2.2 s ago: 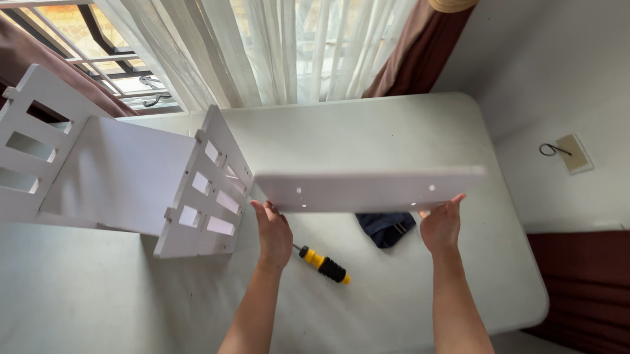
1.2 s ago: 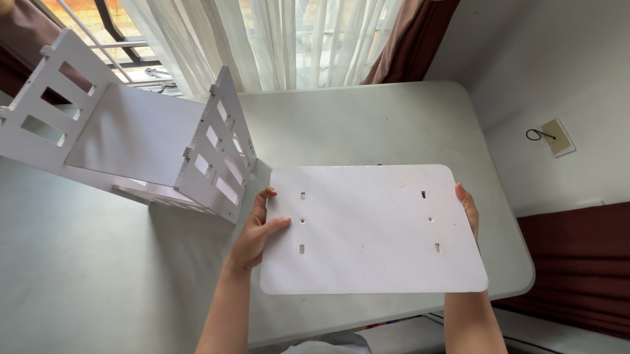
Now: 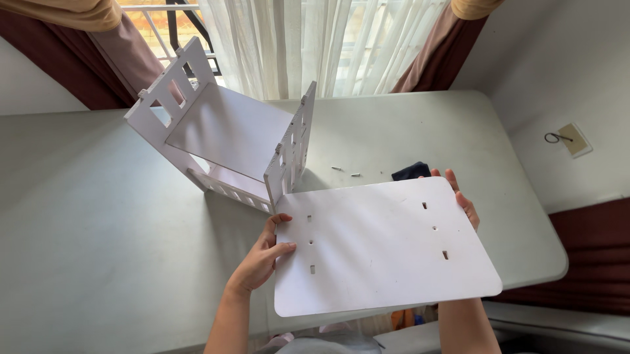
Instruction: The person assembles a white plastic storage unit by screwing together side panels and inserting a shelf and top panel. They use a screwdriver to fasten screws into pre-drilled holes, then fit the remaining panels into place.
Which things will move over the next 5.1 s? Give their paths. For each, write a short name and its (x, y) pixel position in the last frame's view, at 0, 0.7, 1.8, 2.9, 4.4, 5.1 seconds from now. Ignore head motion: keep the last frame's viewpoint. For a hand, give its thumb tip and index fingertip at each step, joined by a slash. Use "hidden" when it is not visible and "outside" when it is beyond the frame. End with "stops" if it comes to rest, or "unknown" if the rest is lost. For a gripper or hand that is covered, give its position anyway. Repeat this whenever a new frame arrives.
white slotted top panel: (376, 245) (342, 276) (214, 197) (183, 106) (200, 109) (200, 109)
white plastic storage unit frame: (234, 140) (234, 140) (234, 140) (234, 140) (220, 178) (230, 196)
left hand: (293, 246)/(290, 219) (232, 270)/(265, 246) (99, 154)/(149, 178) (98, 99)/(106, 94) (183, 179)/(179, 154) (213, 218)/(203, 190)
right hand: (458, 195)/(448, 176) (432, 219)/(423, 212) (381, 156)/(367, 154) (338, 104)/(329, 102) (282, 212)/(301, 170) (335, 182)/(338, 149)

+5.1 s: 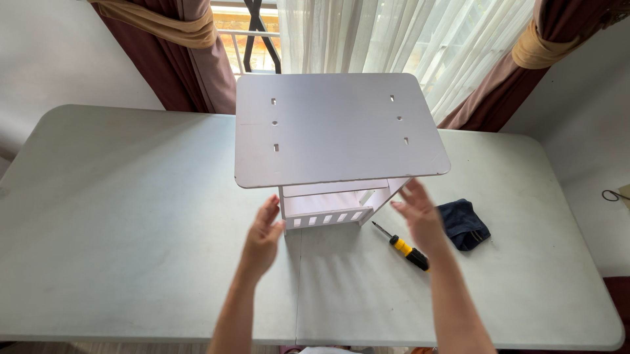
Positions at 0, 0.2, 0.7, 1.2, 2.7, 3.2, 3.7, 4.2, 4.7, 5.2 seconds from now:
left hand: (281, 221)/(274, 194) (237, 188)/(243, 174) (249, 159)/(237, 140) (251, 166)/(233, 145) (243, 163)/(233, 138) (242, 165)/(236, 141) (243, 163)/(238, 138) (243, 122)/(260, 122) (253, 117)/(260, 112) (252, 121)/(258, 112)
right hand: (399, 203)/(404, 173) (456, 170)/(452, 155) (435, 140)/(435, 126) (430, 142)/(430, 126) (325, 189)/(330, 150) (303, 190)/(288, 160) (313, 180)/(289, 158) stops

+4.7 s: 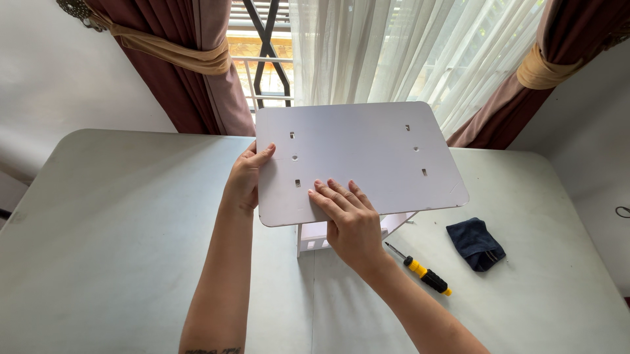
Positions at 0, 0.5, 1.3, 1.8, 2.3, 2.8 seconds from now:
left hand: (272, 144)/(277, 138) (270, 147)/(275, 138) (299, 176)/(281, 151) (301, 179)/(292, 153) stops
right hand: (334, 206)/(313, 190) (333, 208)/(311, 191) (330, 211)/(310, 188) (327, 208)/(313, 175) (376, 136)/(383, 110) (408, 153)/(420, 128)

